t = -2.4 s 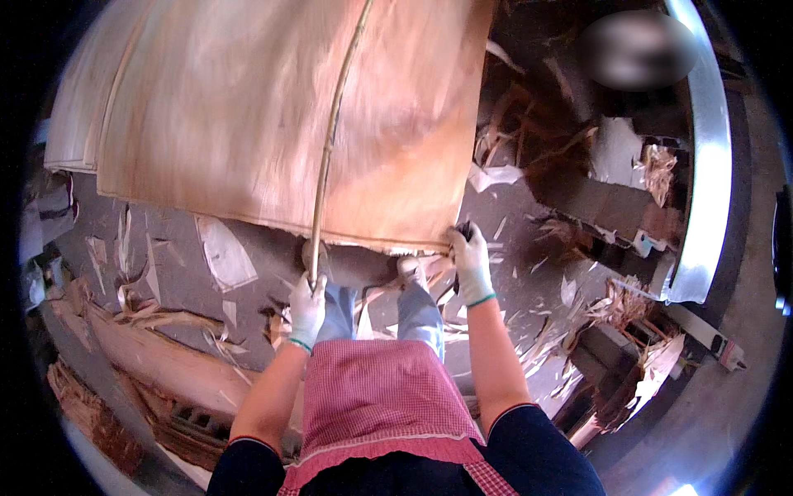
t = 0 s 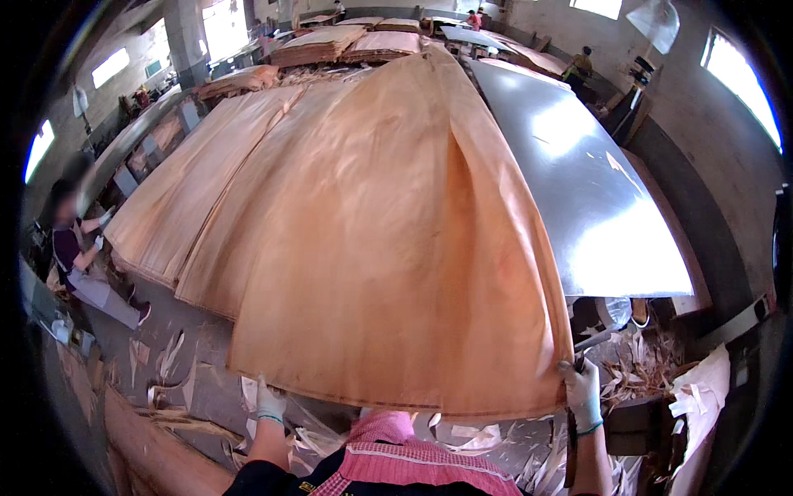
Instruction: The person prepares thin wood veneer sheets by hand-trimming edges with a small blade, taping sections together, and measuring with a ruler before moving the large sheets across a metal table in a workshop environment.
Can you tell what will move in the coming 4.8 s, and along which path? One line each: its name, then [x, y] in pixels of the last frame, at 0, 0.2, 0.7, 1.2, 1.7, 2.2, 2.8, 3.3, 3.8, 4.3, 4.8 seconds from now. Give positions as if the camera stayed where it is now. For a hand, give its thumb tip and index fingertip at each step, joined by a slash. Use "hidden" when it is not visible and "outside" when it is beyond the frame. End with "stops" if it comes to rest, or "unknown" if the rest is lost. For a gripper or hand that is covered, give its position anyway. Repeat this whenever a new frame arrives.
large wood veneer sheet: [403, 236] [454, 211] [546, 177] [612, 194] [612, 189] [608, 194] [611, 197] [629, 196] [634, 207] [655, 207] [615, 209]
long thin bamboo stick: [571, 440] hidden hidden hidden hidden hidden [684, 283] [691, 283] [682, 221] [695, 207] [695, 209]
small dark trimming knife: [579, 362] [611, 329] [665, 272] [686, 266] [675, 260] [669, 276] [672, 303] [679, 308] [674, 296] [669, 284] [670, 294]
left hand: [259, 375]/[270, 372] [289, 346]/[291, 343] [439, 253]/[435, 253] [571, 273]/[567, 270] [585, 288]/[584, 288] [584, 283]/[583, 284] [577, 289]/[570, 291] [616, 288]/[607, 276] [610, 291]/[600, 279] [655, 255]/[655, 261] [616, 301]/[611, 305]
right hand: [561, 365]/[562, 369] [596, 330]/[596, 334] [656, 272]/[658, 277] [681, 268]/[684, 271] [672, 261]/[674, 263] [666, 276]/[668, 277] [671, 302]/[673, 303] [679, 306]/[680, 307] [689, 312]/[690, 309] [668, 285]/[665, 283] [674, 277]/[672, 280]

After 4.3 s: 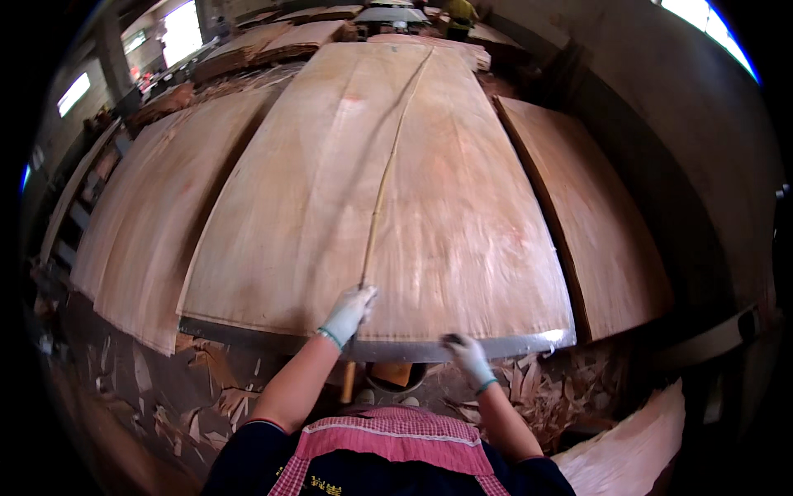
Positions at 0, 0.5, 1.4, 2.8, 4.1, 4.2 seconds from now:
large wood veneer sheet: [384, 192] [338, 205] [357, 183] [336, 115] stops
long thin bamboo stick: [384, 180] [262, 208] [291, 179] hidden [283, 103] [283, 103]
small dark trimming knife: [452, 340] [493, 348] [506, 351] outside [690, 401] [693, 392]
torn pinkish veneer piece: hidden hidden hidden outside [676, 285] [671, 274]
left hand: [373, 291]/[375, 301] [248, 361]/[242, 364] [271, 336]/[272, 337] [586, 416]/[587, 410] [660, 213]/[658, 210] [650, 201]/[648, 198]
right hand: [446, 343]/[441, 336] [509, 316]/[503, 319] [508, 330]/[508, 331] outside [695, 387]/[693, 388] [697, 378]/[695, 379]

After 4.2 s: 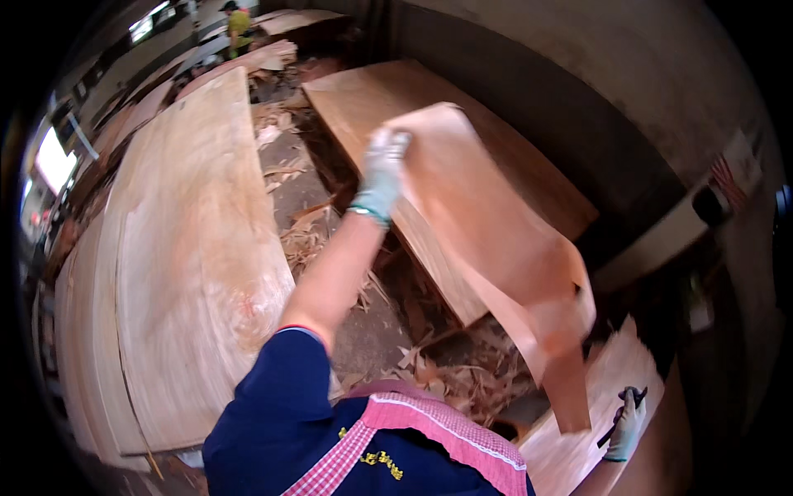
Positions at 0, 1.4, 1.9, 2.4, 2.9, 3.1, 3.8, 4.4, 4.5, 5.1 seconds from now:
small dark trimming knife: [622, 417] [396, 130] [340, 92] [299, 32] [249, 12] [244, 14] [201, 73] [182, 76] [174, 69] [174, 103]
torn pinkish veneer piece: [508, 242] [179, 95] [208, 91] [218, 93] [205, 107] [207, 102] [208, 92] [200, 74] [196, 67] [191, 97]
left hand: [400, 135]/[401, 131] [164, 102]/[157, 108] [178, 85]/[174, 91] [192, 90]/[190, 95] [183, 103]/[180, 107] [186, 100]/[181, 102] [228, 82]/[231, 83] [209, 69]/[208, 72] [204, 60]/[202, 63] [205, 84]/[205, 86]
right hand: [629, 392]/[626, 390] [394, 131]/[394, 134] [338, 93]/[339, 96] [297, 29]/[296, 31] outside outside [204, 73]/[203, 75] [185, 76]/[184, 77] [178, 68]/[177, 72] [177, 103]/[177, 102]

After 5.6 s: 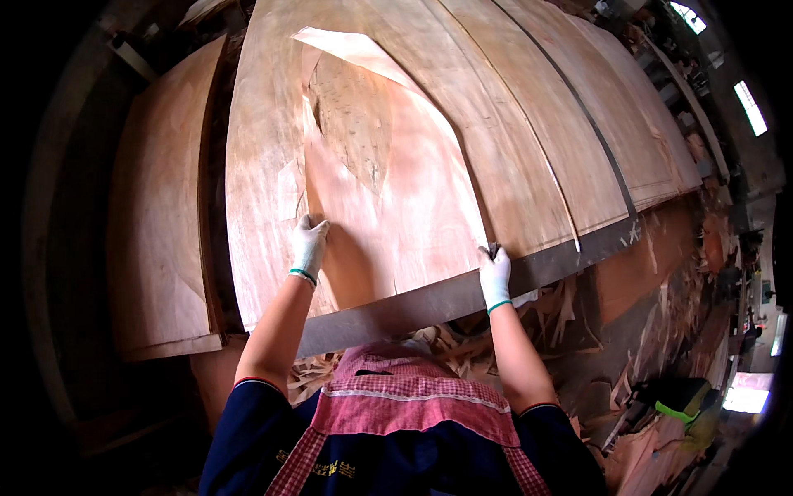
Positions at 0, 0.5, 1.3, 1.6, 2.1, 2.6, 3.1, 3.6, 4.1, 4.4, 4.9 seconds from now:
small dark trimming knife: [492, 250] [481, 252] [494, 263] [491, 247] [499, 254] [465, 229] [468, 239] [417, 79] [419, 159] [401, 222] [459, 341]
torn pinkish veneer piece: [387, 192] [382, 194] [395, 199] [392, 193] [399, 195] [400, 183] [380, 187] stops
left hand: [326, 223]/[323, 222] [317, 219]/[313, 218] [329, 223]/[325, 218] [325, 213]/[317, 205] [329, 220]/[308, 199] [409, 145]/[405, 129] [417, 86]/[422, 79] [406, 76]/[414, 66] [420, 102]/[428, 91] [423, 128]/[431, 115] [427, 127]/[434, 114]
right hand: [477, 249]/[485, 255] [472, 250]/[482, 254] [485, 257]/[493, 262] [483, 245]/[492, 249] [490, 250]/[500, 253] [460, 233]/[468, 236] [465, 240]/[467, 240] [414, 89]/[420, 87] [408, 167]/[418, 174] [394, 223]/[405, 229] [459, 335]/[466, 326]

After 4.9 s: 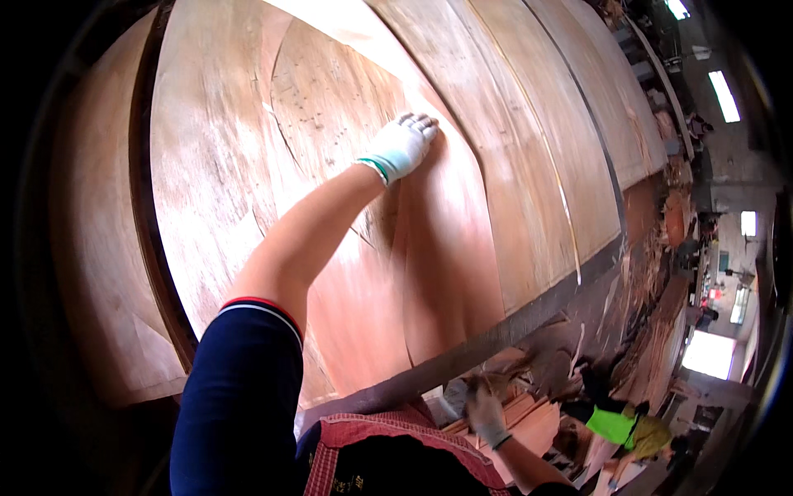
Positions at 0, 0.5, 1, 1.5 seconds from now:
small dark trimming knife: [471, 391] [442, 92] [454, 136] [493, 402]
torn pinkish veneer piece: [396, 248] [396, 248] [396, 248] [417, 226]
left hand: [436, 141]/[445, 122] [432, 136]/[426, 112] [428, 133]/[423, 111] [420, 135]/[414, 117]
right hand: [471, 386]/[476, 373] [438, 100]/[446, 101] [455, 140]/[464, 145] [501, 372]/[502, 362]

